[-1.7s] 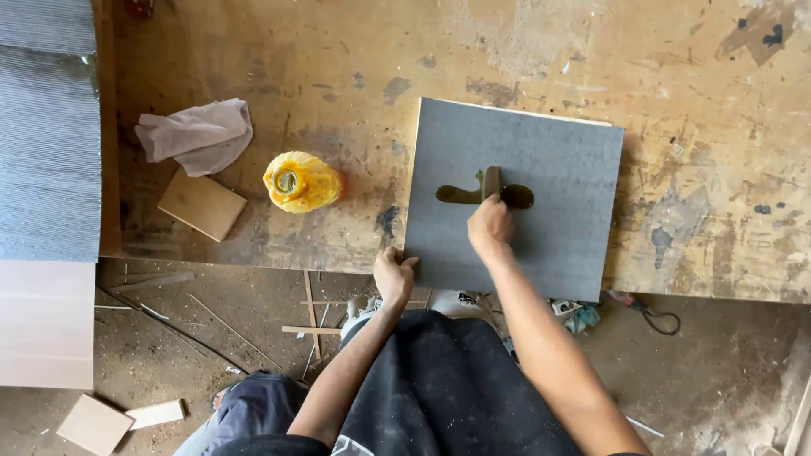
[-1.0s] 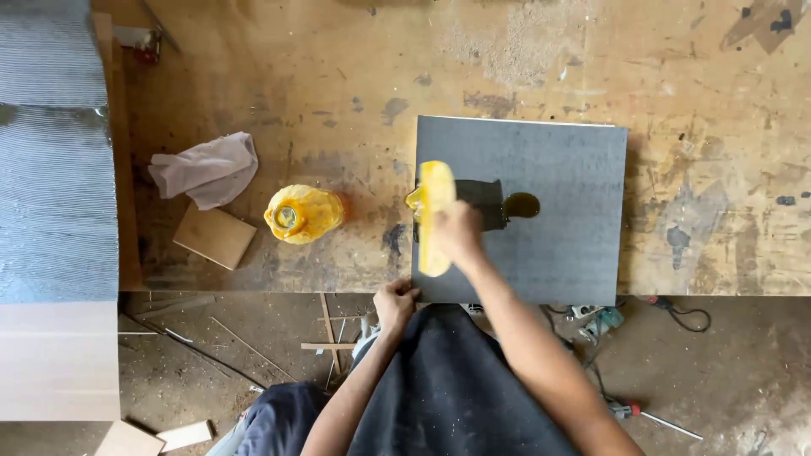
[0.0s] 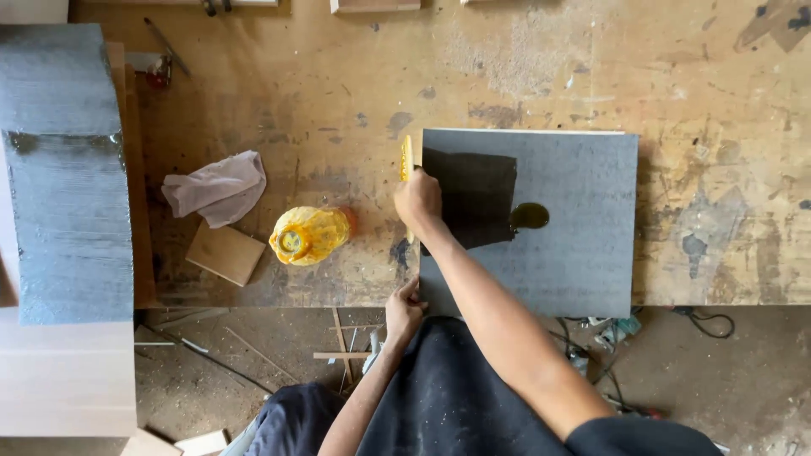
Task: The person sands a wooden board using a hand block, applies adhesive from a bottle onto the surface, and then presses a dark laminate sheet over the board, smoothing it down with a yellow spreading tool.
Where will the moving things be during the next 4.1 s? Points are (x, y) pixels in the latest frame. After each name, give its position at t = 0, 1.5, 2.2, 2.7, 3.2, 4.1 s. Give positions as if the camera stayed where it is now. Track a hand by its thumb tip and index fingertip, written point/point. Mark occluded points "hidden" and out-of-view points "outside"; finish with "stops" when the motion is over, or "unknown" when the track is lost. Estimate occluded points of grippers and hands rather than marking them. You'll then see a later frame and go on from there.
yellow half-round glue spreader: (408, 187) (522, 231) (454, 240) (402, 282) (532, 220) (504, 155)
left hand: (428, 304)/(419, 273) (427, 301)/(420, 273) (429, 304)/(420, 275) (384, 355)/(374, 348) (404, 320)/(404, 312) (410, 311)/(414, 305)
right hand: (410, 186)/(412, 186) (523, 229)/(528, 228) (457, 268)/(457, 244) (408, 307)/(407, 285) (527, 233)/(539, 235) (502, 163)/(485, 146)

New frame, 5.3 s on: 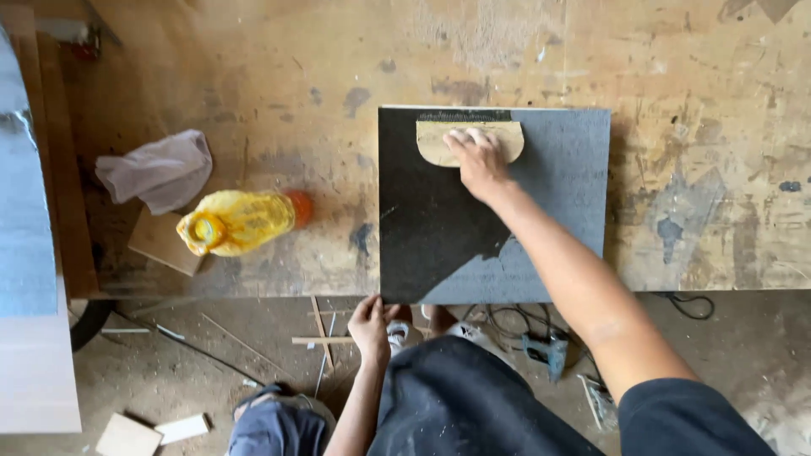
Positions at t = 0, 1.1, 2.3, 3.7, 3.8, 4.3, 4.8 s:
yellow half-round glue spreader: (469, 143) (456, 324) (504, 133) (498, 128) (503, 130) (517, 233) (525, 311)
right hand: (463, 150)/(445, 138) (446, 349)/(438, 340) (501, 139)/(484, 118) (501, 140)/(476, 119) (510, 143)/(477, 128) (521, 248)/(496, 237) (528, 319)/(501, 311)

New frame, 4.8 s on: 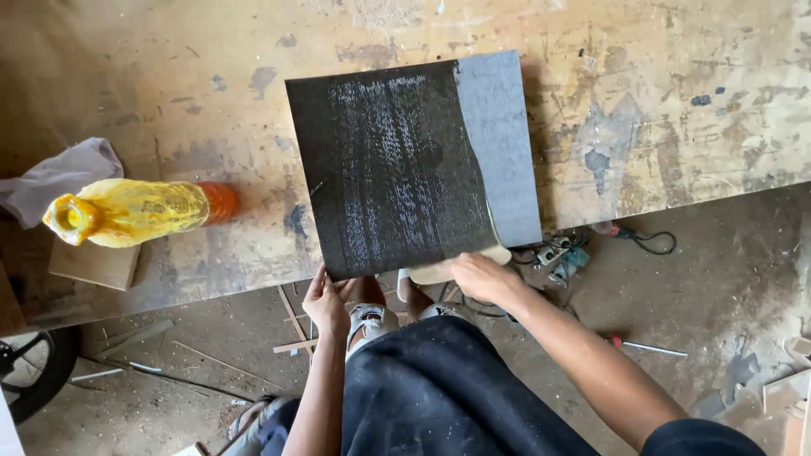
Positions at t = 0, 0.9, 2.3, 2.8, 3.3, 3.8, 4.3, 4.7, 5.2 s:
yellow half-round glue spreader: (460, 265) (463, 93) (461, 82) (462, 83) (467, 84) (498, 185) (516, 260) (494, 173) (462, 167)
right hand: (463, 272)/(439, 270) (461, 104)/(441, 86) (470, 98)/(440, 73) (472, 102)/(442, 73) (479, 98)/(444, 87) (503, 196)/(477, 191) (534, 265)/(506, 264) (514, 178)/(479, 188) (464, 176)/(449, 188)

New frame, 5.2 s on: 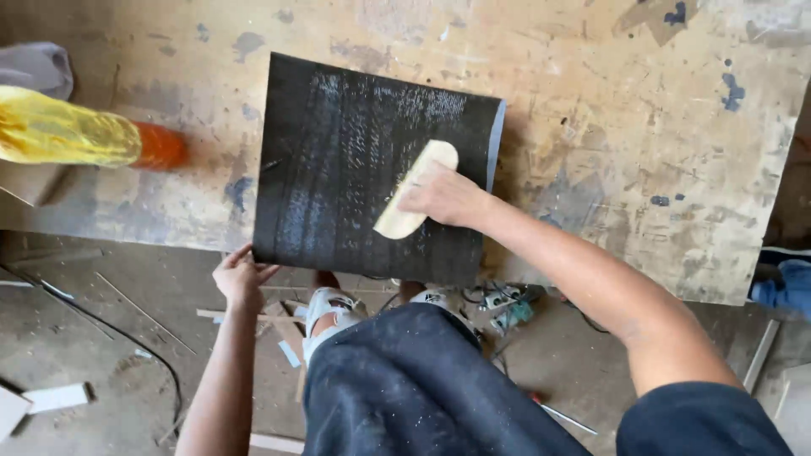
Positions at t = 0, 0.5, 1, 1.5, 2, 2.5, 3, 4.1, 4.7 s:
yellow half-round glue spreader: (416, 190) (435, 198) (500, 212) (450, 128) (401, 143) (473, 131) (533, 115) (400, 131) (337, 106)
right hand: (415, 199)/(397, 206) (433, 210)/(422, 218) (504, 219)/(506, 228) (457, 139)/(434, 156) (417, 154)/(389, 167) (484, 140)/(458, 154) (538, 125)/(520, 142) (399, 123)/(410, 116) (326, 97)/(334, 91)

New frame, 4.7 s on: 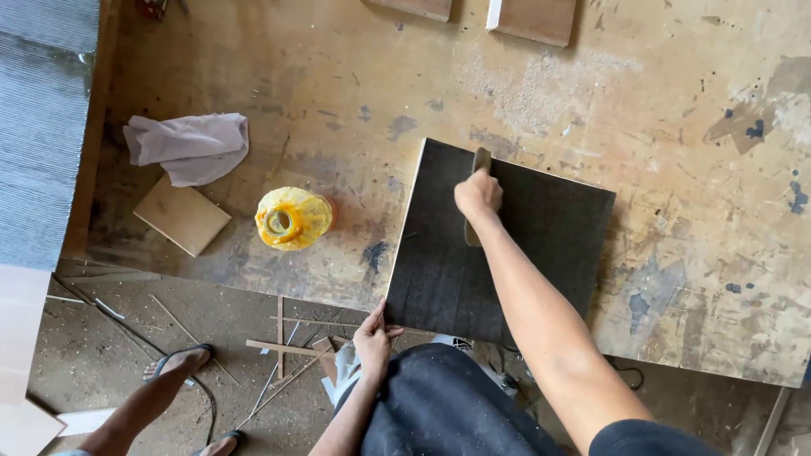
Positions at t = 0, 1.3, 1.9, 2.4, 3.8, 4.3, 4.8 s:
yellow half-round glue spreader: (478, 195) (521, 249) (441, 225) (378, 265) (411, 314) (397, 332) (501, 260)
left hand: (383, 316)/(384, 299) (383, 316)/(383, 297) (383, 315)/(383, 296) (379, 317)/(378, 302) (338, 325)/(336, 311) (337, 330)/(338, 320) (391, 318)/(379, 302)
right hand: (472, 188)/(474, 181) (521, 244)/(523, 233) (434, 246)/(442, 224) (383, 260)/(385, 246) (407, 328)/(391, 303) (424, 342)/(399, 330) (510, 268)/(487, 256)

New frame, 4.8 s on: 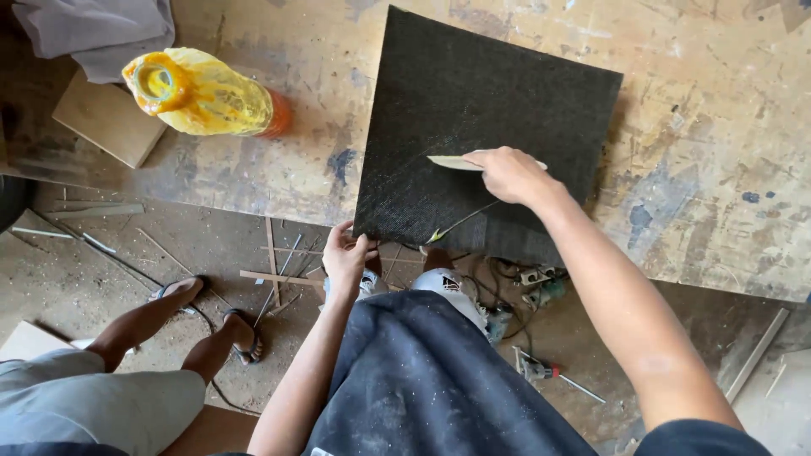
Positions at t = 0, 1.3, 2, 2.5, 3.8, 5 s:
yellow half-round glue spreader: (482, 162) (491, 236) (532, 158) (512, 250) (530, 167) (614, 234)
right hand: (491, 170)/(465, 159) (512, 249)/(462, 241) (540, 176)/(504, 151) (521, 265)/(490, 248) (533, 184)/(499, 178) (623, 257)/(582, 226)

